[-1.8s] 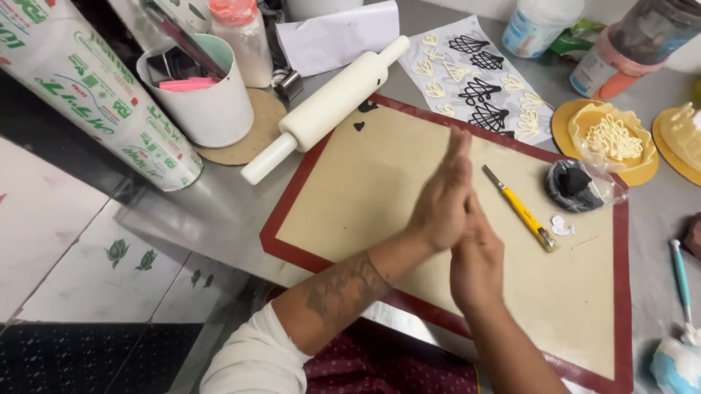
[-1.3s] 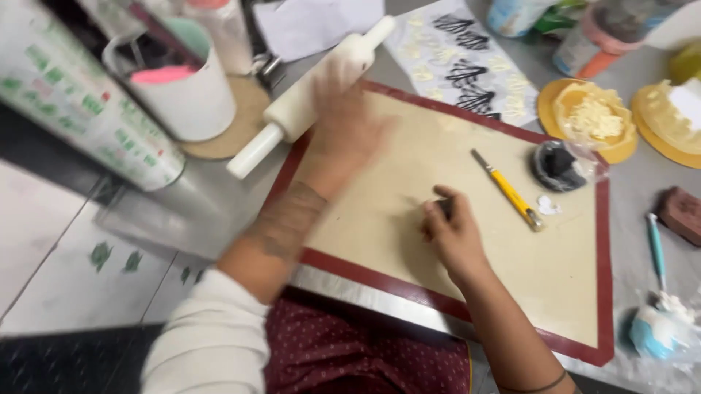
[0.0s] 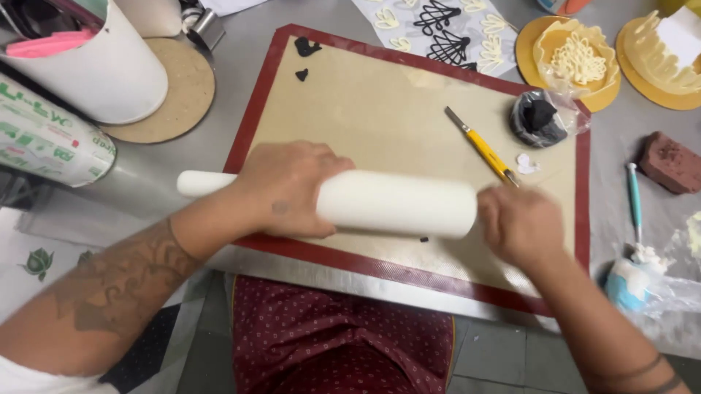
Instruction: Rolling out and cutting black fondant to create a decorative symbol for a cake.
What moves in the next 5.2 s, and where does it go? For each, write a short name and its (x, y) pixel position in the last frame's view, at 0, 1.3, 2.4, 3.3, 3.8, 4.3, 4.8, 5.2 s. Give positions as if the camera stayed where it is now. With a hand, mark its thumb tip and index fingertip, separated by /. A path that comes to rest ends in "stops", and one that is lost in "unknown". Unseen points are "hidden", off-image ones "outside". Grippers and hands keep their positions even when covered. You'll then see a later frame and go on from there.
white rolling pin: (367, 202) (403, 236) (386, 302) (377, 326) (402, 285) (410, 199) outside (469, 319)
large black fondant piece: hidden (388, 254) (388, 254) (388, 254) (388, 254) (388, 254) (388, 254) (342, 320)
left hand: (325, 226)/(338, 169) (298, 152)/(276, 182) (297, 202)/(262, 235) (273, 247)/(251, 265) (304, 204)/(274, 225) (317, 100)/(284, 128) (457, 226)/(410, 217) (364, 264)/(352, 236)
right hand: (490, 201)/(493, 197) (524, 233)/(521, 237) (513, 281)/(513, 282) (505, 327)/(518, 342) (533, 289)/(546, 308) (551, 213)/(552, 230) outside outside

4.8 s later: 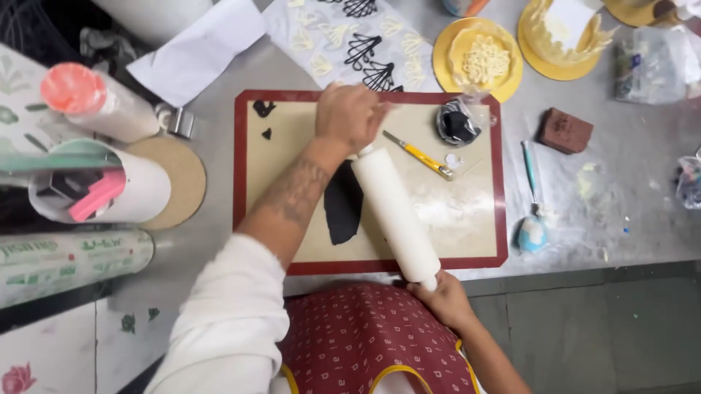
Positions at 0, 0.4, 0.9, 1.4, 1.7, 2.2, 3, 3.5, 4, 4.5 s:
white rolling pin: (395, 216) (421, 174) (421, 161) (421, 161) (421, 161) (421, 161) (401, 160) (356, 194) (356, 189) (363, 223)
large black fondant piece: (343, 204) (347, 199) (346, 200) (352, 194) (344, 196) (351, 193) (336, 202) (340, 181) stops
left hand: (390, 110)/(367, 115) (350, 162)/(337, 147) (340, 184)/(337, 179) (315, 209)/(321, 204) (315, 212)/(316, 205) (330, 207)/(318, 198) (352, 178)/(339, 152) (254, 191)/(254, 183) (282, 185)/(280, 197) (298, 212)/(290, 229)
right hand: (413, 282)/(419, 265) (439, 240)/(453, 235) (362, 217)/(368, 191) (384, 205)/(379, 201) (381, 189)/(370, 185) (379, 199)/(387, 181) (401, 201)/(419, 178) (400, 208)/(394, 169) (422, 163)/(425, 167) (428, 187)/(436, 195)

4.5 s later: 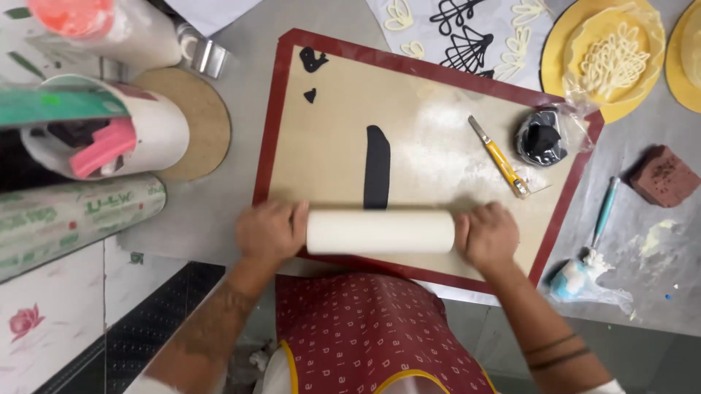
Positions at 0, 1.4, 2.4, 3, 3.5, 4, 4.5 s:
white rolling pin: (380, 232) (377, 235) (373, 254) (417, 204) (436, 147) outside (188, 88)
large black fondant piece: (377, 183) (377, 183) (377, 183) (377, 183) (377, 183) (377, 183) (388, 149)
left hand: (306, 193)/(291, 208) (301, 202)/(284, 219) (294, 223)/(279, 238) (309, 173)/(305, 151) (361, 232)/(346, 154) (152, 80)/outside (386, 43)/(381, 1)
right hand: (465, 203)/(470, 213) (461, 216)/(460, 223) (464, 248)/(462, 251) (414, 310)/(415, 300) (388, 284)/(395, 271) (543, 135)/(578, 112) (554, 131)/(591, 114)

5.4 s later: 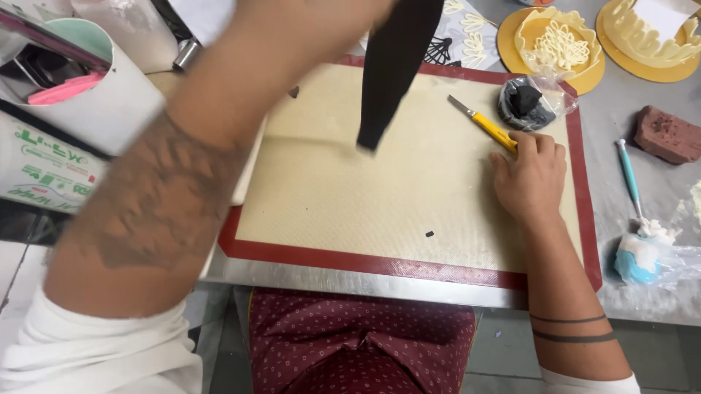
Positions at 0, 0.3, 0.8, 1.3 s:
yellow utility knife: (497, 132) (473, 145) (447, 171) (345, 183)
large black fondant piece: (396, 55) (374, 178) (378, 200) (378, 200)
left hand: (407, 3)/(398, 13) (404, 237)/(400, 234) (374, 167)/(357, 128) (337, 133)/(336, 125)
right hand: (494, 156)/(513, 134) (480, 162)/(493, 147) (468, 182)/(479, 176) (389, 208)/(392, 164)

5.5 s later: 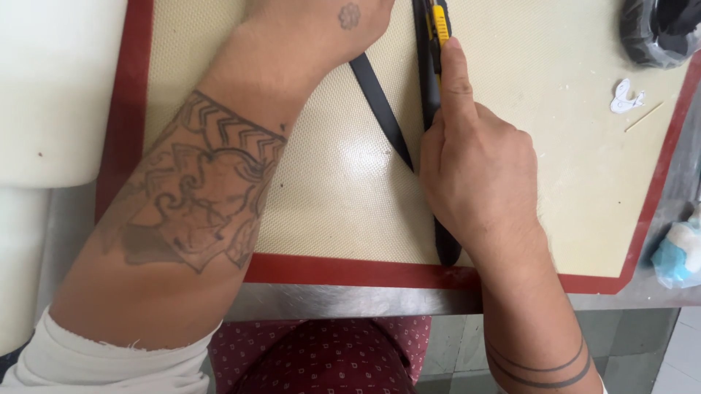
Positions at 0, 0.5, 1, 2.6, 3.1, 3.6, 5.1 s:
yellow utility knife: (441, 33) (455, 74) (455, 127) (431, 270) (453, 355) (553, 218) (581, 159)
large black fondant piece: (432, 98) (432, 98) (432, 98) (432, 98) (432, 98) (432, 98) outside
right hand: (447, 120)/(463, 38) (459, 154)/(477, 78) (458, 199)/(473, 129) (444, 338)/(453, 275) outside/(471, 361) (527, 252)/(566, 207) (573, 104)/(560, 98)

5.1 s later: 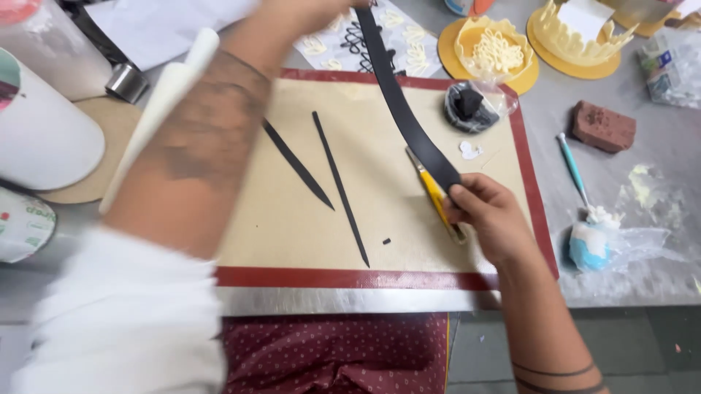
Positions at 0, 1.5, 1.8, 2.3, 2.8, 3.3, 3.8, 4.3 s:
large black fondant piece: (399, 109) hidden hidden hidden (399, 162) stops
thin black fondant strip: (341, 190) (354, 218) (361, 220) (353, 231) (352, 224) (352, 222) (351, 221) (359, 222)
left hand: (375, 3)/(364, 9) (301, 121)/(290, 98) (304, 119)/(291, 93) (310, 126)/(305, 109) (315, 133)/(311, 122) (343, 192)/(342, 183) (350, 191)/(351, 172) (346, 171)/(344, 155)
right hand: (452, 191)/(445, 190) (321, 126)/(340, 123) (333, 130)/(345, 126) (360, 143)/(355, 134) (390, 156)/(385, 147) (406, 189)/(401, 181) (401, 185)/(399, 176) (373, 126)/(368, 116)

